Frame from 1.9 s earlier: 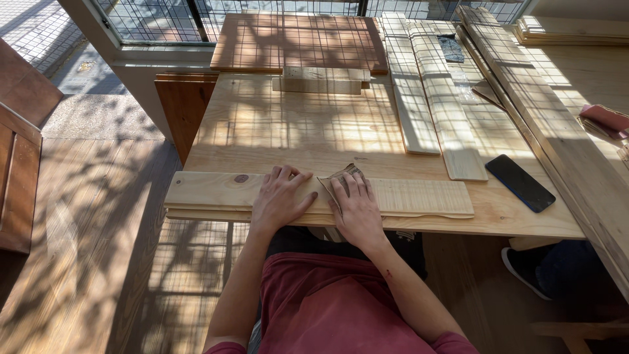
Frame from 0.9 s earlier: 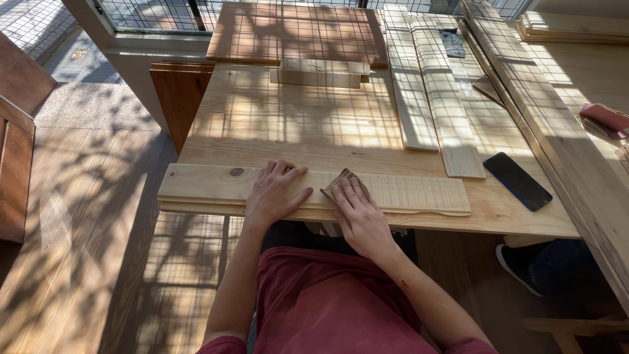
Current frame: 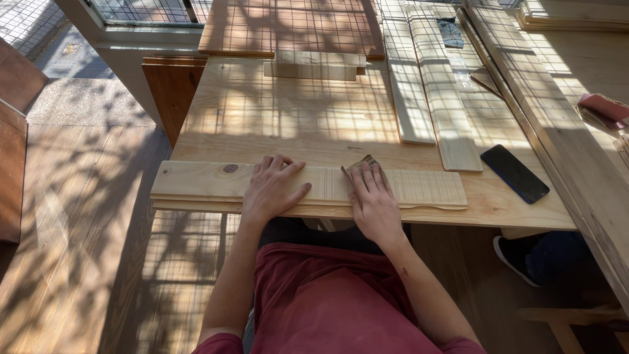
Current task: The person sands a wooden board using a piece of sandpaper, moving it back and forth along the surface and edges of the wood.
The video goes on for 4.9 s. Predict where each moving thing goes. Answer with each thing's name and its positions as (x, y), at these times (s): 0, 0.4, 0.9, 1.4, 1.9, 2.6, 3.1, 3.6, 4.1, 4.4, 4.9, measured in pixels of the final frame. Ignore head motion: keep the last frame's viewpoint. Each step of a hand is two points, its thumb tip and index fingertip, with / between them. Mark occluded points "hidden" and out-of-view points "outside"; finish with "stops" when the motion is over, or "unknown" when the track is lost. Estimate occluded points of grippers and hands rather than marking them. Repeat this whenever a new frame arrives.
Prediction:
folded brown sandpaper: (366, 174) (359, 179) (334, 187) (360, 180) (363, 178) (365, 172) (350, 185) (383, 174) (396, 169) (392, 170) (371, 185)
pine board with dark knot: (310, 186) (310, 187) (280, 184) (279, 182) (279, 184) (279, 184) (278, 183) (276, 183) (256, 178) (252, 178) (250, 178)
left hand: (310, 187)/(304, 164) (319, 209)/(304, 167) (310, 207)/(304, 166) (320, 205)/(315, 168) (319, 206)/(315, 168) (320, 205)/(313, 169) (319, 204)/(312, 168) (321, 207)/(318, 171) (333, 204)/(325, 161) stops
right hand: (345, 195)/(347, 172) (344, 201)/(343, 178) (326, 209)/(326, 182) (345, 202)/(346, 177) (349, 197)/(351, 175) (349, 193)/(349, 171) (342, 205)/(342, 182) (369, 187)/(370, 168) (373, 188)/(374, 167) (371, 190)/(374, 168) (360, 206)/(365, 181)

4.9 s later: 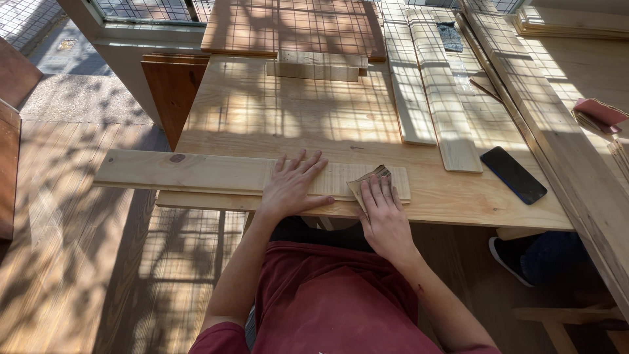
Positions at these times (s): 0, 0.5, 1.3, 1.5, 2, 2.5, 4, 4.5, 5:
folded brown sandpaper: (371, 184) (381, 189) (374, 182) (385, 179) (395, 178) (399, 174) (345, 182) (361, 179) (369, 173)
pine board with dark knot: (252, 175) (252, 176) (251, 175) (251, 176) (261, 176) (318, 188) (326, 186) stops
left hand: (335, 202)/(327, 161) (335, 201)/(326, 161) (335, 201)/(326, 161) (335, 202)/(327, 162) (290, 202)/(279, 162) (327, 210)/(317, 168) stops
right hand: (361, 205)/(366, 180) (368, 207)/(374, 184) (364, 200)/(367, 177) (371, 195)/(378, 174) (376, 194)/(384, 174) (383, 187)/(390, 170) (339, 206)/(338, 181) (351, 203)/(351, 179) (352, 196)/(354, 173)

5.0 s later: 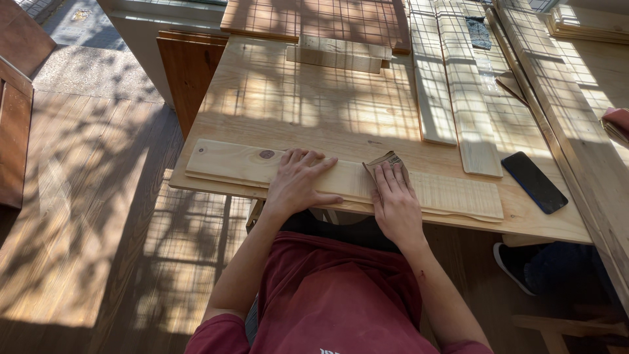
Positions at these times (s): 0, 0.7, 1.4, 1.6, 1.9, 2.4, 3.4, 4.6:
folded brown sandpaper: (387, 170) (364, 179) (366, 177) (348, 179) (329, 172) (301, 168) (310, 171) (312, 159)
pine board with dark knot: (343, 180) (344, 182) (344, 182) (344, 182) (344, 182) (345, 182) (344, 182) (382, 196)
left hand: (340, 202)/(336, 161) (340, 202)/(334, 160) (350, 205)/(364, 202) (329, 183)/(334, 189) (338, 203)/(346, 177) (320, 187)/(318, 170) (316, 189)/(321, 168) (327, 183)/(334, 164)
right hand: (369, 192)/(372, 169) (353, 201)/(356, 177) (350, 213)/(361, 177) (363, 203)/(356, 187) (344, 195)/(343, 189) (340, 194)/(356, 159) (339, 205)/(353, 160) (353, 211)/(374, 171)

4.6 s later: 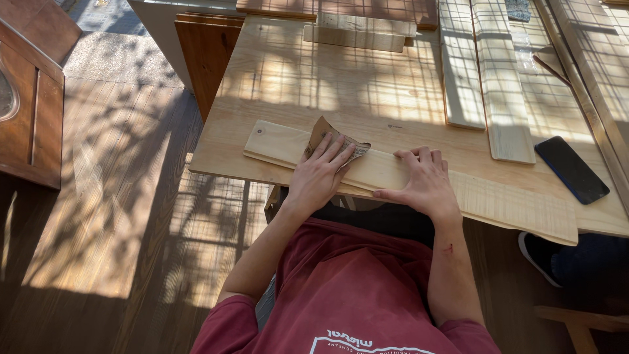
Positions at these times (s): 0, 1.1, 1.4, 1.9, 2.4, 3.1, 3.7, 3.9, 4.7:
folded brown sandpaper: (332, 144) (342, 151) (335, 148) (299, 134) (322, 142) (315, 137) (338, 153) (318, 142) (329, 143)
left hand: (348, 168)/(355, 149) (350, 177)/(363, 157) (342, 169)/(355, 151) (321, 161)/(330, 141) (335, 166)/(345, 147) (333, 161)/(343, 141) (348, 177)/(360, 159) (339, 167)/(346, 147) (347, 167)/(354, 146)
right hand: (373, 197)/(396, 156) (396, 162)/(386, 146) (397, 163)/(387, 147) (420, 171)/(397, 145) (421, 170)/(400, 144) (422, 170)/(402, 144) (423, 171)/(402, 145) (421, 171)/(402, 146) (367, 190)/(385, 146)

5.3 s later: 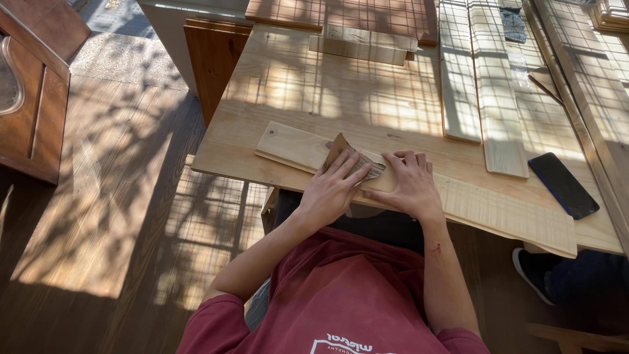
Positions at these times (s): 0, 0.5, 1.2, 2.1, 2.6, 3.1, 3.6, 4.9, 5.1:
folded brown sandpaper: (351, 161) (354, 166) (345, 161) (322, 147) (312, 145) (315, 147) (317, 144) (284, 143) (299, 147)
pine board with dark knot: (410, 187) (409, 188) (411, 188) (410, 190) (410, 191) (410, 189) (409, 189) (414, 190) (427, 193)
left hand: (361, 187)/(371, 167) (360, 189)/(370, 171) (351, 182)/(360, 163) (339, 170)/(351, 156) (329, 165)/(333, 145) (326, 169)/(329, 149) (331, 167)/(336, 147) (304, 163)/(311, 145) (320, 167)/(328, 150)
right hand: (365, 198)/(383, 157) (365, 199)/(383, 156) (363, 199)/(383, 156) (363, 199)/(382, 156) (364, 198)/(382, 156) (363, 197)/(382, 156) (363, 198)/(382, 156) (362, 199)/(381, 159) (344, 194)/(364, 151)

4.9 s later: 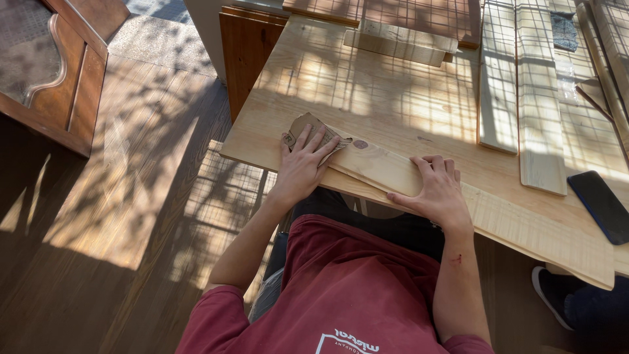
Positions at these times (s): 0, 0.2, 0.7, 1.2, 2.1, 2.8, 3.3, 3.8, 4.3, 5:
folded brown sandpaper: (313, 135) (328, 140) (335, 134) (342, 132) (336, 143) (342, 136) (351, 154) (348, 156) (360, 145) (380, 139)
pine board with dark knot: (442, 196) (456, 200) (471, 204) (473, 204) (474, 205) (474, 205) (477, 206) (473, 206) (464, 203) (464, 202)
left hand: (332, 157)/(340, 140) (347, 163)/(357, 146) (349, 156)/(356, 137) (351, 155)/(356, 135) (345, 165)/(353, 146) (350, 158)/(359, 139) (354, 177)/(366, 155) (353, 180)/(364, 159) (367, 170)/(378, 152) (391, 168)/(404, 151)
right hand: (387, 199)/(411, 160) (370, 192)/(393, 151) (377, 191)/(402, 151) (377, 190)/(402, 150) (376, 189)/(402, 151) (376, 191)/(401, 152) (376, 191)/(402, 151) (393, 195)/(409, 153) (399, 196)/(419, 156) (404, 195)/(427, 158)

